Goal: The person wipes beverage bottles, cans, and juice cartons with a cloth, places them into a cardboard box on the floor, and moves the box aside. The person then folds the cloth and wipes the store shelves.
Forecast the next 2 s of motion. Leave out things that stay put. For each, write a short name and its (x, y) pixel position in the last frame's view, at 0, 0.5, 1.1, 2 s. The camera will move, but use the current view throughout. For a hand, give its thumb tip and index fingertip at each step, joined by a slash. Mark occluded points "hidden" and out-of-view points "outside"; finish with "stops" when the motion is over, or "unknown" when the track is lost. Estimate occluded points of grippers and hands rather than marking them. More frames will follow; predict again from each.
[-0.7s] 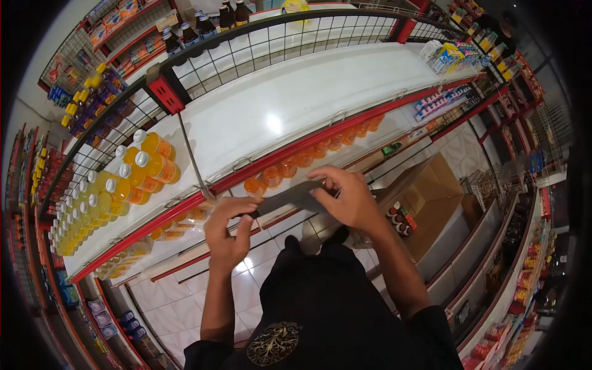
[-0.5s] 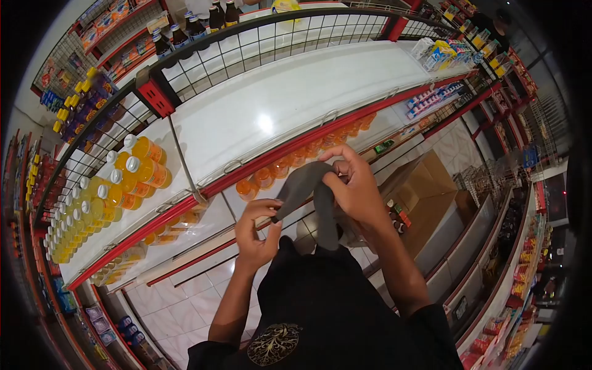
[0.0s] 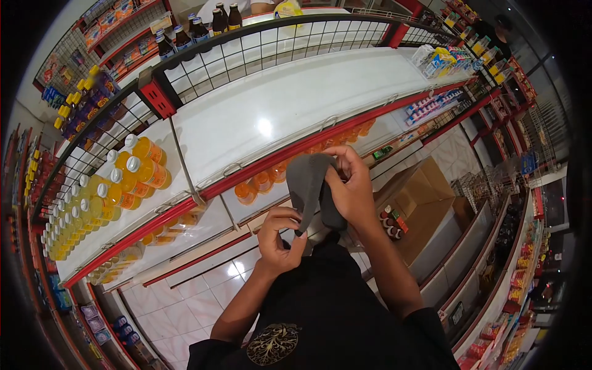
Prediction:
dark gray cloth: (311, 188) (319, 176) (372, 141) (377, 62)
left hand: (303, 230)/(295, 224) (330, 218)/(329, 212) (398, 179)/(395, 168) (236, 163)/(219, 150)
right hand: (326, 167)/(323, 157) (335, 153)/(327, 150) (387, 145)/(373, 139) (387, 77)/(378, 63)

